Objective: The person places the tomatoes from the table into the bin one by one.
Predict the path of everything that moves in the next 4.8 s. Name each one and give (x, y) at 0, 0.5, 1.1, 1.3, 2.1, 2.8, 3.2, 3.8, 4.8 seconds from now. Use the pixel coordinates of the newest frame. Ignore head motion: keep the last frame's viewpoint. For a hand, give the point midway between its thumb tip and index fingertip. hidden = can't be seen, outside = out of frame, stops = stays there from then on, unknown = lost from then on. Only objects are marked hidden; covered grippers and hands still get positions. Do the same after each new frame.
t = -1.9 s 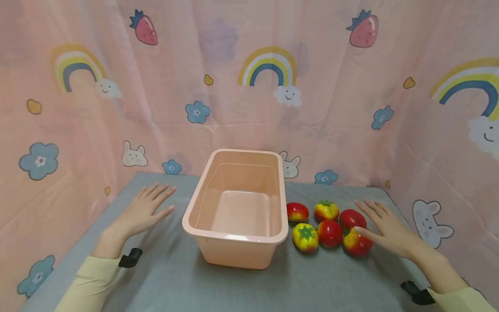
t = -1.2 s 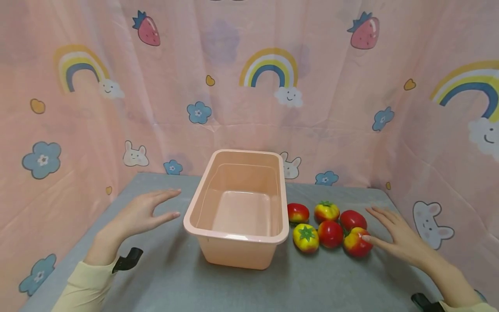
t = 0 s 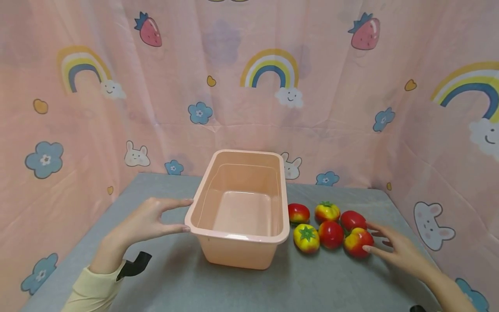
red and yellow tomato: (359, 244) (359, 244) (359, 244) (358, 244) (361, 235) (351, 220) (345, 213) (337, 201) (318, 185)
right hand: (368, 233) (368, 235) (367, 239) (367, 239) (369, 230) (360, 213) (354, 208) (347, 198) (329, 180)

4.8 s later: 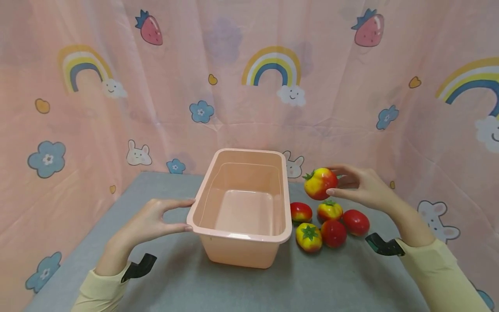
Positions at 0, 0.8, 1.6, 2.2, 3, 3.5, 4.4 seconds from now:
red and yellow tomato: (320, 184) (306, 177) (292, 173) (279, 171) (256, 182) (226, 229) (226, 229)
right hand: (332, 179) (317, 173) (303, 170) (290, 168) (270, 169) (277, 172) (308, 179)

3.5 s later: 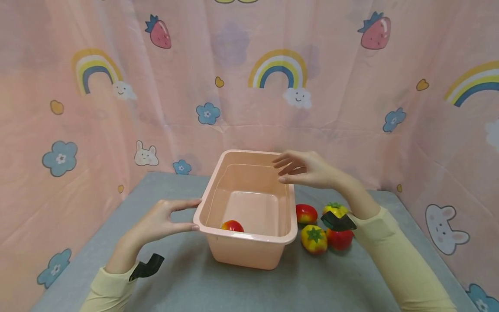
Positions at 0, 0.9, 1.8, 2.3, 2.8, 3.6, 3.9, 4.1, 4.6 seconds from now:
right hand: (283, 173) (313, 180) (338, 192) (354, 200) (362, 202) (372, 208) (373, 210) (373, 211) (370, 215)

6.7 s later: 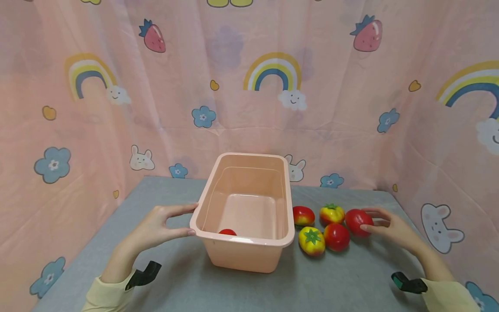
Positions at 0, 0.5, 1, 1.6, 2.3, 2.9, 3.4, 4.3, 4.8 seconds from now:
red and yellow tomato: (359, 223) (357, 217) (354, 215) (348, 212) (339, 208) (332, 204) (325, 199) (316, 190) (310, 184)
right hand: (367, 216) (367, 211) (365, 209) (359, 206) (348, 204) (341, 199) (334, 195) (325, 187) (320, 180)

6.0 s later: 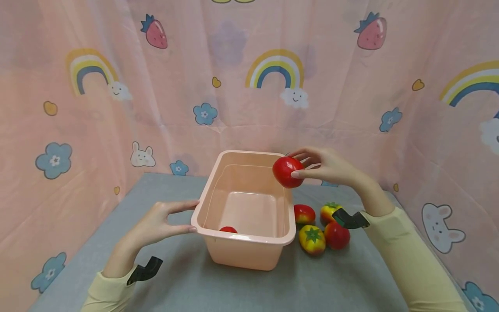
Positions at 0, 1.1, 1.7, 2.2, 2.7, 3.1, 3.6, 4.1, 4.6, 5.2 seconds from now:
red and yellow tomato: (288, 172) (262, 170) (253, 172) (248, 226) stops
right hand: (298, 167) (271, 164) (262, 168) (266, 166) (280, 168) (293, 168) (304, 172) (315, 177) (324, 185) (333, 197)

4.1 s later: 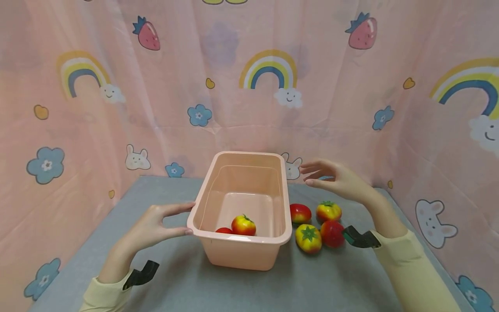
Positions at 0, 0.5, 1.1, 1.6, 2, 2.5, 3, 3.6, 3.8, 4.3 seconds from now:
right hand: (309, 176) (318, 184) (328, 195) (336, 203) (341, 208) (345, 217) (343, 223) (341, 228) stops

